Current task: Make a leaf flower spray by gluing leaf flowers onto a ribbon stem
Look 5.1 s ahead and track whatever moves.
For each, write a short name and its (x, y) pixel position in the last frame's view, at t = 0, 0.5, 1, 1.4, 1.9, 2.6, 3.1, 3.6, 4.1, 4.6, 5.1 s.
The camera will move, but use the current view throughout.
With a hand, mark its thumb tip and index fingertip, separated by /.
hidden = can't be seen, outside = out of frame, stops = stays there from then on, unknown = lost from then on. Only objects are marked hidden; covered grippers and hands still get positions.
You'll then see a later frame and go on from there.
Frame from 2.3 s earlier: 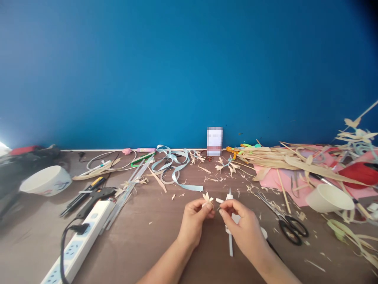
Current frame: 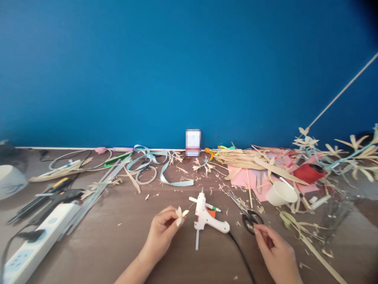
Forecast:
small cream leaf flower: (181, 215) (179, 194) (156, 175) (155, 164) (166, 178) (176, 185) (182, 191) (179, 189) (187, 193) (194, 189) (190, 190)
blue ribbon stem with leaf flowers: (203, 165) (203, 165) (203, 165) (203, 165) (203, 165) (192, 156) (183, 172) (183, 174) (187, 177) (185, 176) (189, 179)
left hand: (183, 217)/(182, 226) (178, 197)/(180, 200) (154, 178)/(153, 178) (160, 167)/(162, 166) (170, 181)/(173, 182) (181, 190)/(183, 195) (186, 195)/(189, 199) (183, 191)/(187, 193) (188, 195)/(193, 198) (186, 195)/(189, 189) (188, 195)/(183, 190)
right hand: (257, 230)/(256, 229) (251, 234)/(250, 231) (252, 234)/(250, 230) (223, 165)/(219, 165) (205, 157)/(204, 153) (200, 166)/(199, 166) (189, 190)/(190, 192) (185, 198)/(187, 194) (189, 196)/(187, 195) (193, 191)/(195, 192) (189, 190)/(190, 188)

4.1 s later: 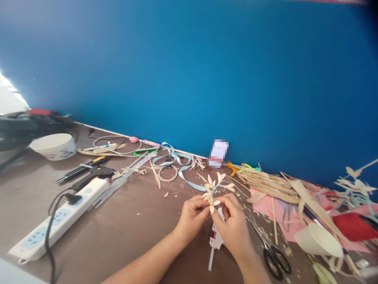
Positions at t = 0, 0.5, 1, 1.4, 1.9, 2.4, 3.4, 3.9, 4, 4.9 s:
small cream leaf flower: (213, 204) (221, 201) (217, 201) (216, 200) (218, 200) (217, 199) (200, 197) (200, 198) (200, 198) (199, 195)
blue ribbon stem with leaf flowers: (215, 187) (213, 184) (217, 189) (217, 189) (216, 189) (217, 189) (210, 187) (210, 186) stops
left hand: (214, 206)/(218, 211) (211, 204)/(215, 199) (214, 206)/(209, 198) (218, 208)/(215, 199) (216, 208)/(216, 201) (217, 208)/(217, 203) (210, 201)/(206, 200) (211, 201)/(205, 202) (211, 201)/(206, 201) (210, 200)/(208, 198)
right hand: (214, 207)/(213, 206) (220, 203)/(222, 205) (216, 200)/(216, 199) (216, 198)/(217, 202) (217, 198)/(218, 203) (216, 198)/(217, 202) (210, 203)/(212, 203) (208, 204)/(210, 209) (209, 204)/(210, 209) (216, 204)/(213, 205)

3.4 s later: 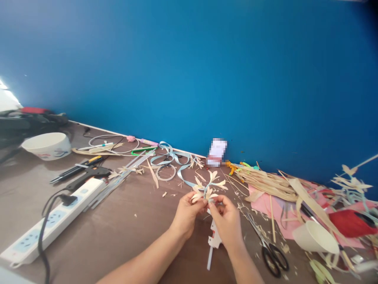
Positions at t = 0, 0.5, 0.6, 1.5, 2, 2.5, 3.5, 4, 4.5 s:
small cream leaf flower: (198, 196) (198, 198) (198, 197) (197, 194) (199, 195) (201, 198) (203, 199) (215, 199) (214, 199)
blue ribbon stem with leaf flowers: (209, 186) (209, 185) (209, 186) (206, 184) (210, 186) (214, 191) (215, 192) (212, 190) (211, 191)
left hand: (209, 200)/(204, 199) (209, 201)/(204, 202) (209, 201)/(205, 201) (209, 199)/(206, 197) (210, 201)/(208, 198) (212, 205)/(210, 200) (214, 205)/(213, 202) (215, 203)/(216, 208) (212, 201)/(211, 206)

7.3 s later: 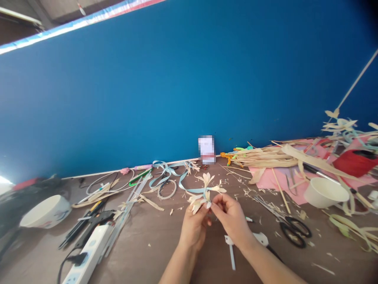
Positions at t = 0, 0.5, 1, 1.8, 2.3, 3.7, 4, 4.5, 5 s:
small cream leaf flower: (197, 204) (199, 203) (201, 202) (253, 191) (230, 198) (222, 203) (223, 205) stops
blue ribbon stem with leaf flowers: (207, 189) (209, 190) (212, 191) (208, 174) stops
left hand: (210, 204)/(208, 203) (210, 203)/(210, 204) (212, 203)/(213, 209) (207, 182)/(208, 179) (234, 207)/(232, 204) (223, 207)/(226, 210) (224, 208)/(224, 211) (224, 207)/(227, 213) (226, 210)/(227, 215)
right hand: (210, 203)/(214, 208) (211, 204)/(212, 204) (214, 199)/(215, 200) (250, 190)/(258, 196) (228, 200)/(233, 203) (235, 210)/(226, 209) (233, 213)/(226, 213) (234, 213)/(224, 210) (232, 211)/(229, 211)

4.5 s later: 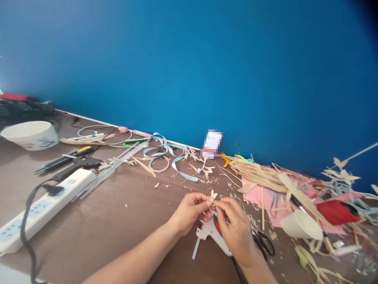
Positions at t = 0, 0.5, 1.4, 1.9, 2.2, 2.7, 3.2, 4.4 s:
small cream leaf flower: (213, 198) (214, 200) (217, 205) (214, 202) (213, 202) (212, 201) (210, 201) (212, 205)
left hand: (215, 201)/(214, 207) (216, 204)/(213, 209) (217, 208)/(216, 209) (213, 205)/(214, 206) stops
right hand: (221, 210)/(212, 204) (219, 208)/(217, 206) (217, 209)/(217, 214) (218, 210)/(215, 209) (217, 210)/(213, 208) (218, 211)/(213, 209) (217, 210)/(214, 209) (218, 209)/(215, 212)

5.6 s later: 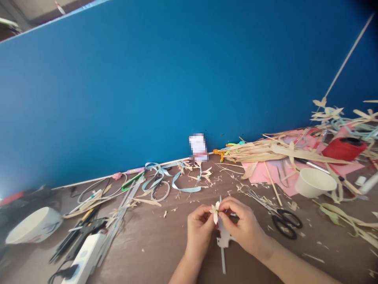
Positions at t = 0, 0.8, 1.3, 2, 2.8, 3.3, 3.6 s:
small cream leaf flower: (215, 211) (214, 208) (212, 207) (210, 205) (213, 207) (215, 213) (216, 215)
right hand: (223, 213)/(219, 216) (224, 214)/(216, 212) (224, 213)/(215, 211) (224, 213)/(217, 213) (217, 212)/(222, 220) (217, 217)/(220, 223) (217, 216)/(219, 221)

